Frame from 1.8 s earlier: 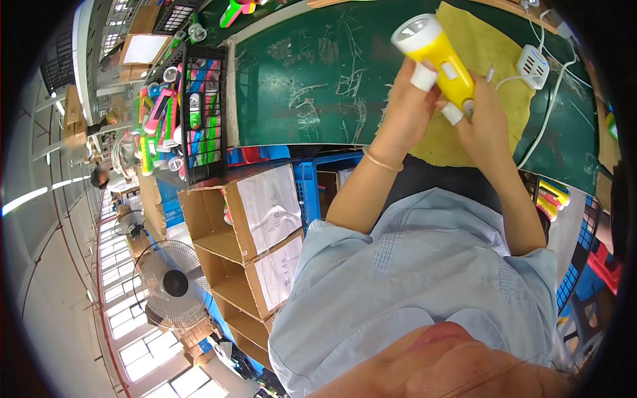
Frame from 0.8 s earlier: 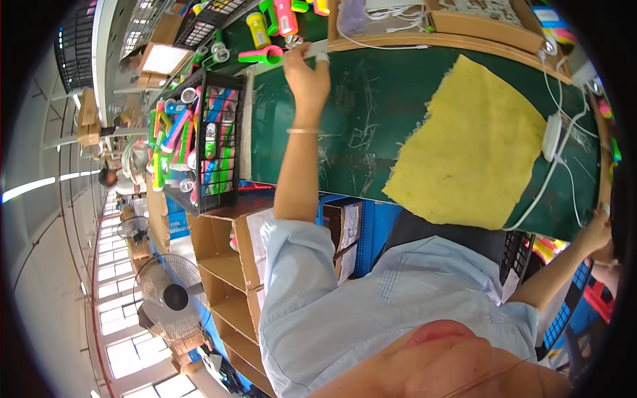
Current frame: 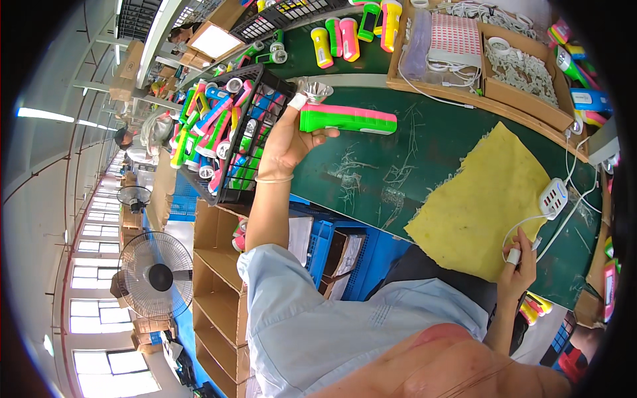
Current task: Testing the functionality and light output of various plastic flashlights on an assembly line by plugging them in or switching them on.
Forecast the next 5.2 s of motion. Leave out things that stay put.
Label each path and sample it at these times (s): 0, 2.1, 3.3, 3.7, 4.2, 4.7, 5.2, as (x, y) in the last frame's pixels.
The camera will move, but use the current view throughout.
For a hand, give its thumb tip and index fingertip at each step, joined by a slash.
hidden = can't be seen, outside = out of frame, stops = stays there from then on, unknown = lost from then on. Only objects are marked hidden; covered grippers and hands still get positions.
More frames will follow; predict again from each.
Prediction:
pink and yellow flashlight: hidden (485, 270) (474, 193) (477, 214) (453, 215) stops
white USB charging cable: (510, 231) hidden (514, 221) (525, 205) (504, 251) (506, 237) (520, 218)
left hand: (301, 97)/(322, 97) (446, 255)/(478, 244) (495, 174)/(471, 142) (484, 184)/(490, 192) (434, 174)/(474, 173) (439, 188)/(471, 184) (462, 202)/(473, 184)
right hand: (517, 248)/(520, 230) (531, 241)/(525, 240) (515, 247)/(514, 235) (494, 234)/(494, 228) (447, 297)/(447, 292) (449, 292)/(459, 280) (496, 249)/(489, 243)

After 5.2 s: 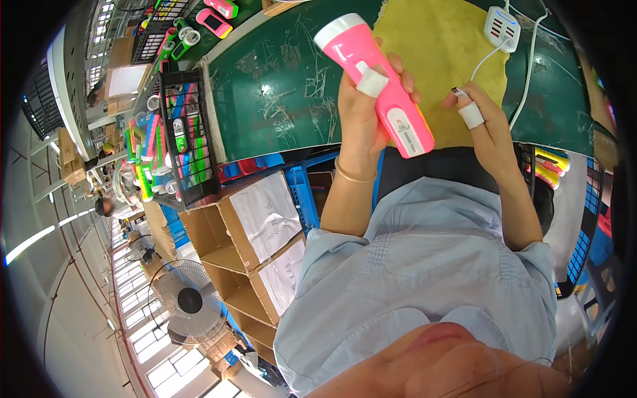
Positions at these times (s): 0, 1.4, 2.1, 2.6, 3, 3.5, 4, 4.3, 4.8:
pink and yellow flashlight: (376, 86) (166, 97) (153, 120) stops
yellow and pink flashlight: hidden hidden (216, 11) (451, 63) (405, 82) (420, 67) (403, 88) (259, 176) (223, 279)
white USB charging cable: (479, 66) (476, 80) (485, 82) (487, 78) stops
left hand: (371, 64)/(382, 44) (150, 102)/(160, 91) (230, 13)/(219, 22) (429, 156)/(433, 125) (406, 55)/(416, 53) (407, 25)/(436, 29) (398, 61)/(409, 57) (236, 174)/(247, 158) (214, 274)/(212, 268)
right hand: (459, 102)/(450, 101) (513, 65)/(495, 60) (469, 111)/(448, 103) (416, 98)/(432, 65) (456, 109)/(450, 98) (454, 114)/(449, 110) (460, 112)/(451, 108) (471, 105)/(463, 99) (464, 103)/(457, 97)

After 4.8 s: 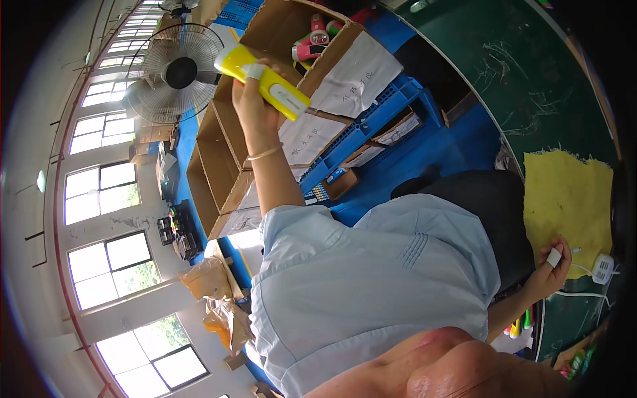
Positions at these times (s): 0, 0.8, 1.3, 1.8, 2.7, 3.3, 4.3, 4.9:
yellow and pink flashlight: (263, 82) (573, 244) (565, 230) (235, 104) hidden hidden hidden hidden
pink and green flashlight: hidden hidden hidden hidden hidden (601, 272) (595, 238) (588, 185)
left hand: (263, 68)/(264, 62) (597, 237)/(587, 248) (590, 216)/(586, 228) (248, 90)/(231, 84) unknown
right hand: (559, 246)/(560, 238) (543, 247)/(552, 241) (543, 246)/(551, 241) (551, 242)/(553, 234) (549, 241)/(553, 236) (595, 253)/(594, 230) (560, 256)/(563, 241) (571, 271)/(572, 256)

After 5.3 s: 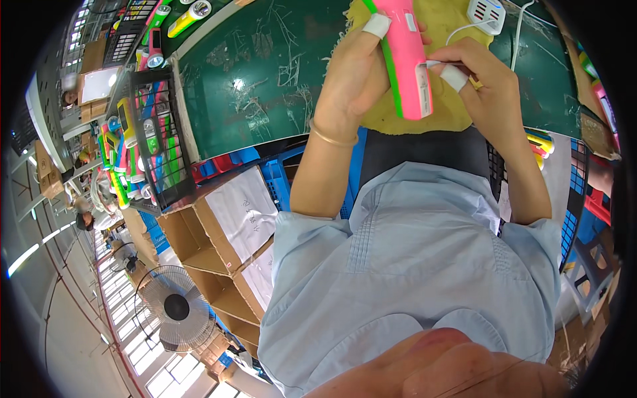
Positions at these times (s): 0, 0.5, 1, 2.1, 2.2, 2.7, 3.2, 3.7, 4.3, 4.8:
pink and green flashlight: (406, 52) (363, 60) (379, 82) (408, 78) (407, 78) (399, 72) (386, 65) (384, 69) (369, 62) (385, 64)
white USB charging cable: (453, 34) (448, 58) (456, 60) (465, 40) (465, 41) (463, 41) (465, 49) (458, 51) (466, 54) (466, 58)
left hand: (383, 14)/(405, 18) (302, 34)/(368, 11) (328, 107)/(380, 43) (436, 91)/(408, 54) (435, 87)/(405, 53) (426, 70)/(390, 43) (347, 29)/(379, 29) (293, 41)/(370, 27) (292, 45)/(346, 21) (300, 25)/(385, 17)
right hand: (451, 71)/(445, 59) (430, 149)/(420, 133) (393, 133)/(412, 94) (448, 74)/(434, 75) (445, 74)/(433, 74) (440, 74)/(430, 68) (418, 75)/(398, 68) (399, 83)/(382, 74) (408, 90)/(419, 64) (415, 84)/(403, 74)

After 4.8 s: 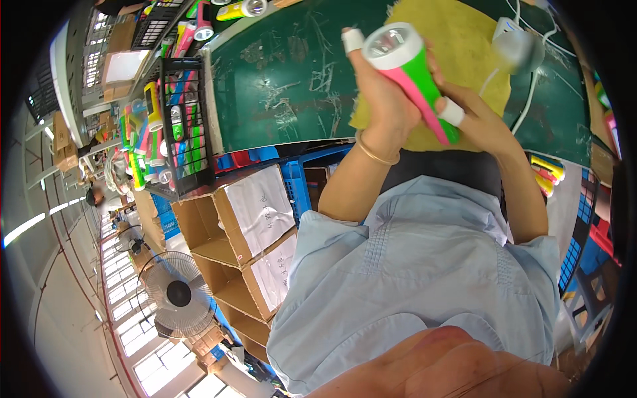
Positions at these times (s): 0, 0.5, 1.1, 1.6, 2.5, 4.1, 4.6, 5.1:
pink and green flashlight: (413, 82) (596, 114) (574, 66) stops
yellow and green flashlight: (241, 9) (244, 6) (432, 75) (442, 80) (394, 28) (408, 77) (421, 87) (435, 93)
white USB charging cable: (488, 82) (561, 104) (487, 70) (483, 72) (476, 80) (480, 70) (486, 73) (482, 64)
left hand: (340, 37)/(418, 38) (251, 13)/outside (436, 72)/(413, 37) (440, 57)/(444, 50) (413, 25)/outside (336, 59)/(393, 43) (426, 83)/(415, 59) (454, 111)/(429, 75)

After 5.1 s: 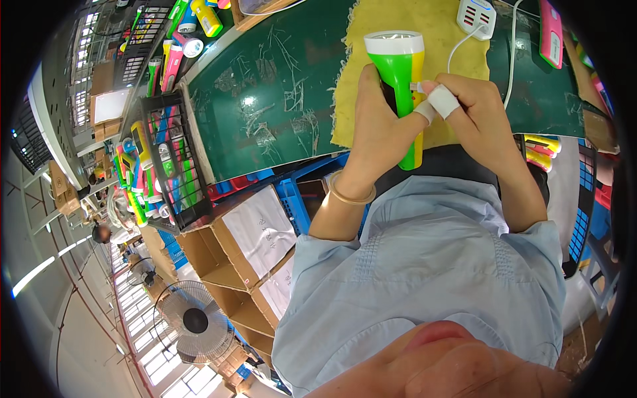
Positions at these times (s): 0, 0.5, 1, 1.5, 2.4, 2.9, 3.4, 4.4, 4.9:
yellow and green flashlight: (401, 98) (398, 96) (404, 96) (357, 73) (383, 96) (377, 93) hidden (570, 59) (570, 59)
yellow and green flashlight: (206, 17) (206, 17) (206, 17) (206, 17) (206, 17) (206, 17) (206, 17) outside (396, 125)
white USB charging cable: (454, 51) (456, 49) (458, 50) (466, 59) (460, 65) (463, 56) (505, 72) (433, 63) (461, 77)
left hand: (430, 109)/(398, 76) (430, 99)/(388, 68) (440, 101)/(396, 69) (387, 52)/(354, 43) (296, 50)/(370, 34) (296, 79)/(375, 57) (298, 78)/(314, 62) (270, 23)/(265, 21) (408, 111)/(396, 80)
right hand: (433, 97)/(424, 94) (441, 93)/(435, 94) (444, 95)/(437, 96) (481, 93)/(456, 76) (401, 119)/(388, 99) (406, 106)/(391, 92) (554, 45)/(551, 39) (466, 40)/(446, 9) (413, 144)/(409, 115)

